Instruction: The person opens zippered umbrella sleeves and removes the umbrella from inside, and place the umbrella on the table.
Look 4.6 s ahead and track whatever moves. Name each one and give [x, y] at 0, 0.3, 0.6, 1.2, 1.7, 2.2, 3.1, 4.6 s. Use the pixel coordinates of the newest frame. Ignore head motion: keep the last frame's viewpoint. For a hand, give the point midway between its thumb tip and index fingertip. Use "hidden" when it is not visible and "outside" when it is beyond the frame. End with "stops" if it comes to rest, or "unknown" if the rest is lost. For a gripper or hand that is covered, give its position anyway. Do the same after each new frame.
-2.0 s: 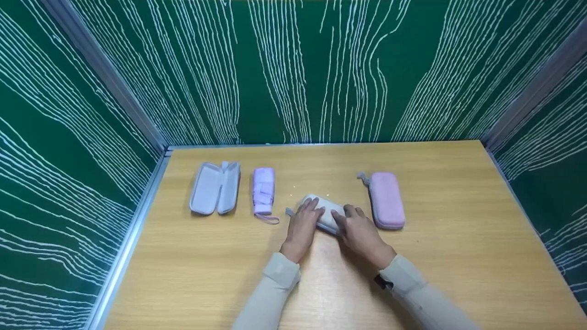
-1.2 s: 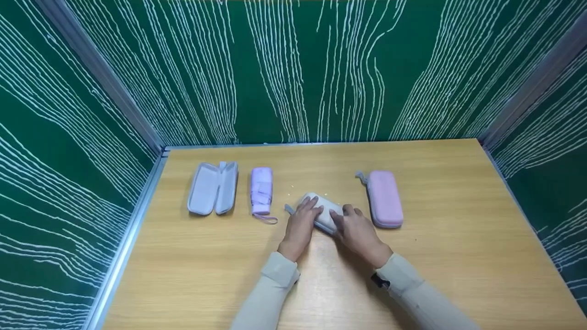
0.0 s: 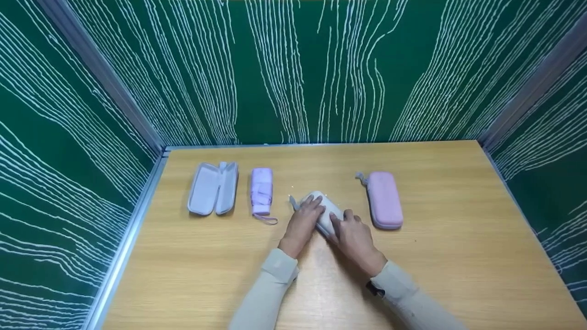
left hand: [331, 211] [334, 212] [336, 211] [335, 210] [337, 211] [339, 210] [340, 211] [350, 224]
right hand: [342, 223] [342, 224] [343, 224] [342, 227] [339, 226] [336, 226] [340, 225] [354, 228]

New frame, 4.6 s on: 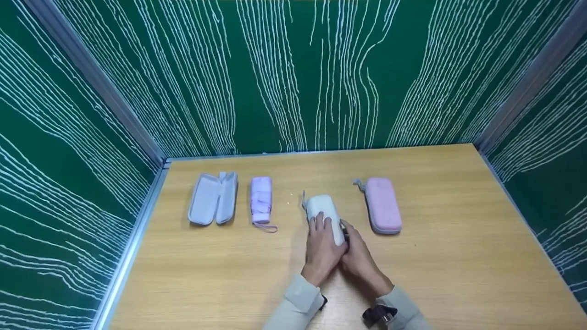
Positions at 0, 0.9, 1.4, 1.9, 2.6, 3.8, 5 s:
cream and grey zippered umbrella case: [325, 220] [322, 220] [320, 222] [316, 223] [313, 223] [311, 220] [310, 216]
left hand: [349, 230] [335, 222] [324, 222] [316, 224] [309, 229] [301, 221] [299, 217]
right hand: [353, 234] [353, 233] [351, 235] [351, 235] [344, 230] [331, 220] [333, 208]

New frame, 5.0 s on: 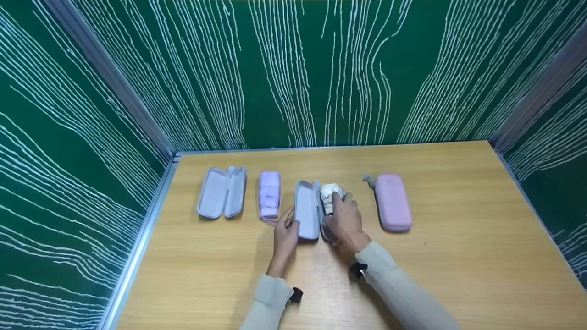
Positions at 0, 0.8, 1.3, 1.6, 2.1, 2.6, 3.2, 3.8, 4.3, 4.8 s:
cream and grey zippered umbrella case: [318, 212] [312, 207] [306, 201] [303, 197] [304, 193] stops
cream folded umbrella with black markings: [335, 207] [344, 195] [348, 195] [349, 196] [347, 195] [347, 191] stops
left hand: [307, 213] [300, 208] [295, 202] [293, 198] [294, 192] [295, 189] [294, 187] [311, 197] [363, 220] [391, 228]
right hand: [342, 204] [353, 194] [358, 193] [358, 194] [355, 193] [355, 187] [354, 186] [353, 186] [369, 185] [391, 182]

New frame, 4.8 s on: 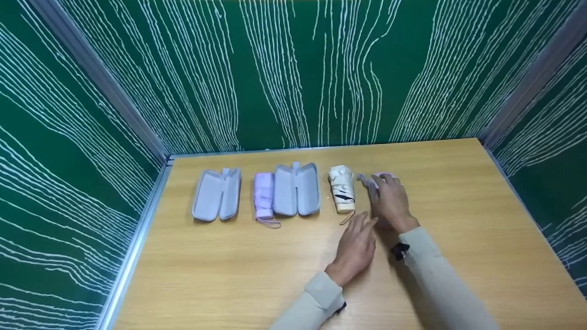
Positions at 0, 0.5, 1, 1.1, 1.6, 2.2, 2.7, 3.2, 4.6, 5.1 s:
pink zippered umbrella case: [386, 201] [386, 201] [386, 201] [386, 201] [384, 201] [381, 207] [381, 207] [381, 208] [383, 213] [382, 214]
left hand: [385, 225] [401, 226] [409, 228] [410, 229] [407, 227] [399, 227] [396, 225] [394, 221] [387, 227] [387, 227]
right hand: [385, 180] [396, 181] [404, 179] [404, 180] [408, 181] stops

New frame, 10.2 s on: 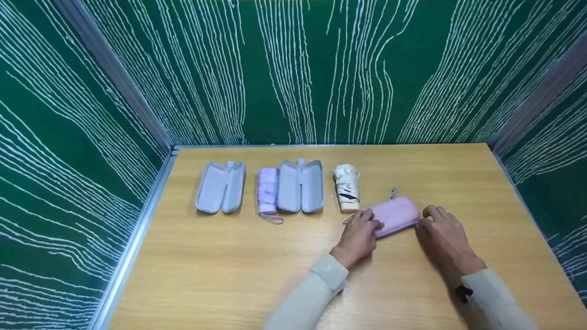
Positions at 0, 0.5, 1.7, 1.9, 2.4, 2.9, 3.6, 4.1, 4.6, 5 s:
right hand: [433, 222] [428, 224] [418, 227] [418, 227] [415, 230] [411, 231] [409, 234] [408, 236] stops

